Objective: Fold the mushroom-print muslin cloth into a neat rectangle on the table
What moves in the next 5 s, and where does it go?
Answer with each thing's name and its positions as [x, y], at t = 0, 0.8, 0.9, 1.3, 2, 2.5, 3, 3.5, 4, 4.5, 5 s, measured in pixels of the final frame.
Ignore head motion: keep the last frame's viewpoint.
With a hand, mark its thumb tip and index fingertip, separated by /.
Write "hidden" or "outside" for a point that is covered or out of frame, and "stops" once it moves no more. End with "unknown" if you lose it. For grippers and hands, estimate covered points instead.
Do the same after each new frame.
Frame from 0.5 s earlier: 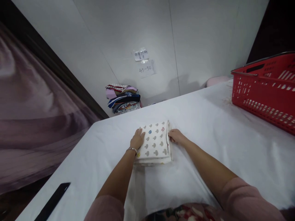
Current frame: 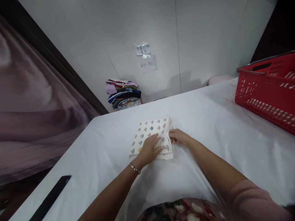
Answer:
white mushroom-print muslin cloth: [152, 139] [152, 140] [152, 141] [152, 140] [151, 141] [152, 140] [151, 141] [153, 140] [152, 142] [153, 142] [161, 143]
left hand: [162, 148]/[161, 138] [159, 152]/[162, 143] [160, 152]/[162, 144] [160, 159]/[164, 148] [158, 152]/[162, 151] [158, 143]/[158, 139] [161, 144]/[161, 135] [162, 144]/[161, 135] [151, 144]/[153, 138] [138, 147]/[139, 146] [148, 155]/[150, 155]
right hand: [167, 137]/[168, 137] [167, 145]/[168, 144] [168, 145]/[169, 145] [170, 147]/[171, 147] [168, 149]/[167, 144] [174, 130]/[172, 127] [153, 127]/[157, 118] [158, 127]/[162, 120] [159, 154]/[160, 145] [173, 156]/[164, 147] [180, 153]/[171, 146]

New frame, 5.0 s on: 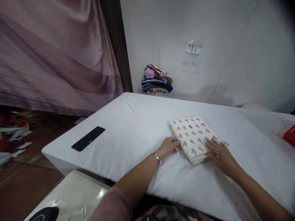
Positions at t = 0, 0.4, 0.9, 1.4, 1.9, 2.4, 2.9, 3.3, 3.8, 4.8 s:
white mushroom-print muslin cloth: [195, 138] [196, 137] [198, 136] [198, 135] [195, 135] [195, 135] [180, 133] [178, 134] stops
left hand: [180, 142]/[179, 143] [178, 136]/[178, 135] [176, 124]/[177, 122] [173, 122]/[169, 119] [175, 125]/[170, 118] [174, 122]/[168, 118] unknown
right hand: [212, 154]/[203, 144] [188, 157]/[183, 145] [201, 149]/[193, 141] [199, 150]/[190, 146] [193, 154]/[183, 149] [197, 159]/[185, 147] [162, 148]/[157, 139] [200, 153]/[195, 148] [202, 154]/[200, 154] [203, 154]/[199, 147]

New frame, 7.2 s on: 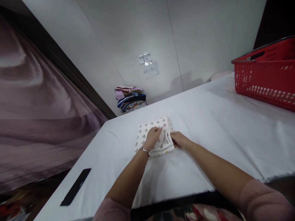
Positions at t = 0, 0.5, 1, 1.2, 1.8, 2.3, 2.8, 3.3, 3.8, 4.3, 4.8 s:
left hand: [161, 127]/[160, 132] [150, 131]/[148, 128] [152, 131]/[149, 127] [151, 131]/[149, 128] [167, 132]/[163, 133] [167, 132]/[162, 129] [164, 132]/[162, 132] [164, 132]/[161, 133] [163, 133]/[162, 132] [162, 125]/[160, 130] [150, 128]/[147, 125]
right hand: [169, 138]/[170, 138] [170, 138]/[171, 138] [167, 135]/[168, 139] [167, 136]/[168, 139] [165, 137]/[169, 139] [166, 136]/[168, 140] [167, 134]/[168, 140] [168, 138]/[169, 139] [168, 136]/[170, 138] [168, 138]/[170, 139] [165, 130]/[164, 125]

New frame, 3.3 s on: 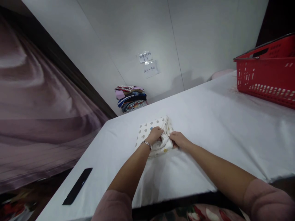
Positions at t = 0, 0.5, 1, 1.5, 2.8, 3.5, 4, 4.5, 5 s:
left hand: [164, 131]/[162, 132] [163, 133]/[163, 132] [163, 125]/[161, 129] [151, 127]/[148, 125] [160, 126]/[159, 124] [174, 141]/[170, 132] [173, 145]/[174, 135] [174, 131]/[172, 129] [171, 133]/[170, 130]
right hand: [168, 138]/[170, 139] [169, 136]/[171, 138] [169, 137]/[171, 139] [166, 130]/[164, 125] [168, 127]/[168, 123] stops

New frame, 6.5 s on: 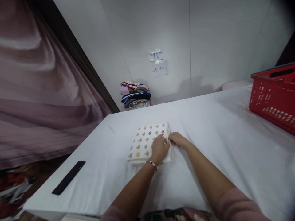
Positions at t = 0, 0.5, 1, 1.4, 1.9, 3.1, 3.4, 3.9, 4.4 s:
left hand: [167, 143]/[168, 143] [159, 140]/[162, 135] [167, 139]/[165, 141] [166, 140]/[167, 143] [162, 151]/[159, 138] [131, 143]/[135, 137] [142, 154]/[144, 145] [143, 157]/[145, 147] [148, 155]/[150, 150]
right hand: [168, 139]/[170, 141] [167, 139]/[170, 141] [168, 139]/[171, 141] [167, 137]/[170, 141] [166, 138]/[169, 141] [166, 139]/[166, 133] [164, 149]/[166, 139] [168, 156]/[167, 144] [171, 152]/[168, 144]

